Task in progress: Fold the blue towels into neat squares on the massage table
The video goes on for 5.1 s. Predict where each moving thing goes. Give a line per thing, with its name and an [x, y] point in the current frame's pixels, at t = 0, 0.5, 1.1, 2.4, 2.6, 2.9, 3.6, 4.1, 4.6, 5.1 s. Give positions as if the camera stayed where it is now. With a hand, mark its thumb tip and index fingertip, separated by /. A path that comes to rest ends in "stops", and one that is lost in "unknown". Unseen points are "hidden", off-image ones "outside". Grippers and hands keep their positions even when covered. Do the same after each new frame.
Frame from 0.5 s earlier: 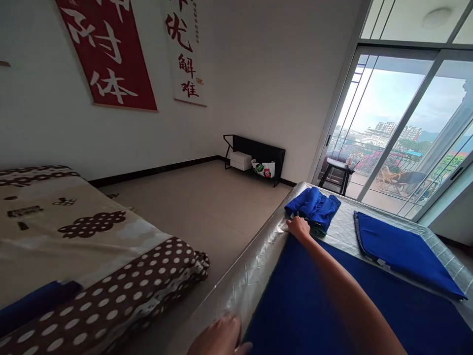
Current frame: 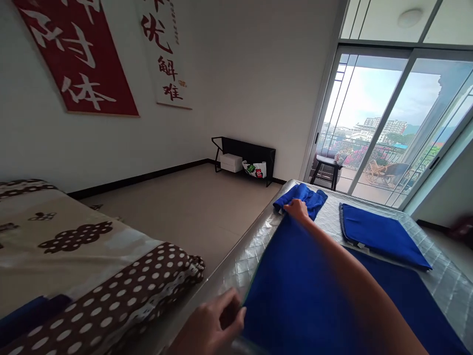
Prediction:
blue towel with green edging: [314, 291] [395, 312] [380, 328] [408, 314] [454, 329] hidden outside [343, 305] [339, 300] [339, 309]
left hand: [245, 310]/[236, 326] outside outside [365, 239]/[351, 235] [378, 223]/[364, 219] outside/[461, 133] [335, 226]/[323, 211] [312, 234]/[309, 233] [309, 233]/[311, 232] [308, 232]/[310, 233]

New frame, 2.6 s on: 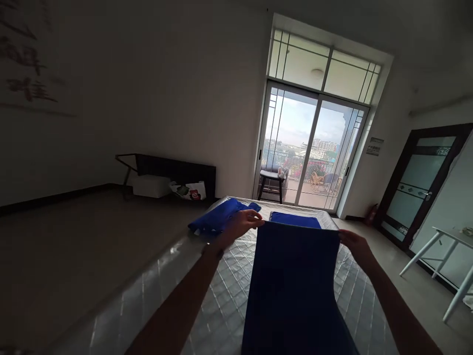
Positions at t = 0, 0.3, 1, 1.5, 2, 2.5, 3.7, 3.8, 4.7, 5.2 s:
blue towel with green edging: [296, 286] hidden outside [250, 311] [246, 308] [247, 317] stops
left hand: [268, 220]/[262, 220] [239, 154]/[228, 146] [198, 229]/[197, 218] [231, 248]/[229, 248] [231, 247]/[234, 246] [231, 247]/[234, 248] [252, 257]/[254, 250] [249, 266]/[252, 253] [236, 270]/[240, 256] [226, 308]/[239, 264]
right hand: [337, 234]/[337, 232] [414, 202]/[422, 198] [312, 247]/[311, 246] [289, 253]/[285, 253] [273, 251]/[270, 247] [231, 262]/[244, 247] [257, 261]/[265, 250] [257, 261]/[265, 250] [259, 268]/[267, 254] [262, 277]/[272, 263]

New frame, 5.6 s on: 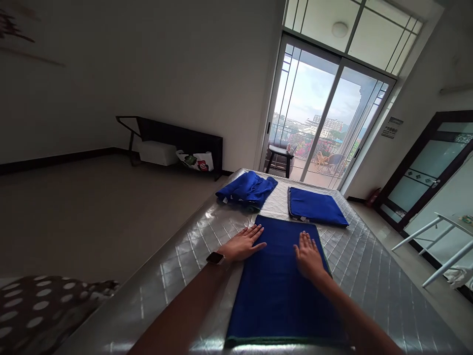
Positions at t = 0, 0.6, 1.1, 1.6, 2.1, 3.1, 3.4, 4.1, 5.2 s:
left hand: [265, 244]/[264, 228] [265, 244]/[264, 228] [263, 258]/[267, 231] [256, 266]/[263, 235] [259, 301]/[260, 268] outside/[243, 323] [238, 335]/[241, 323] [256, 297]/[255, 272] [235, 250]/[245, 242]
right hand: [293, 244]/[298, 233] [302, 263]/[307, 248] [259, 271]/[266, 252] [305, 277]/[310, 259] [308, 278]/[312, 260] [315, 289]/[318, 269] [312, 286]/[314, 267] [317, 282]/[321, 266] [242, 305]/[249, 298]

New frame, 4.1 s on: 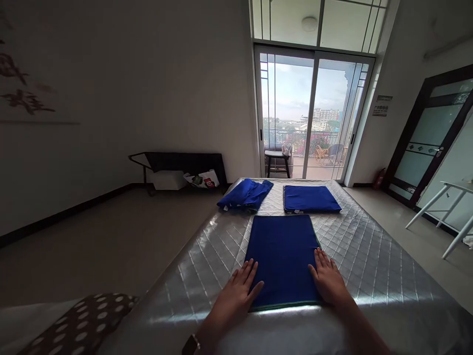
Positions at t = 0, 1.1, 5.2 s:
blue towel with green edging: [284, 256] [284, 256] [313, 177]
left hand: [259, 282]/[258, 263] [239, 248]/[247, 240] [285, 176]/[283, 179]
right hand: [310, 262]/[315, 249] [245, 287]/[251, 282] [347, 178]/[345, 179]

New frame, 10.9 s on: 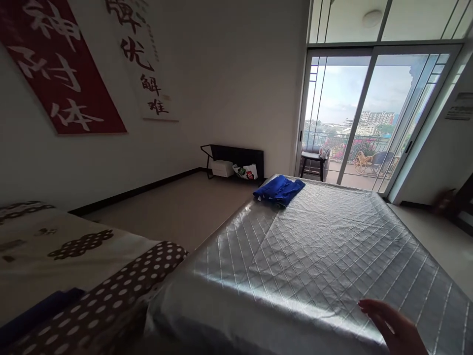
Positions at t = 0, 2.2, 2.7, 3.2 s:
crumpled blue towel: [279, 189] [341, 224] [328, 214] [328, 207]
right hand: [368, 309]/[359, 302] [337, 194]/[336, 187] [336, 191]/[334, 188] [342, 189]/[340, 187]

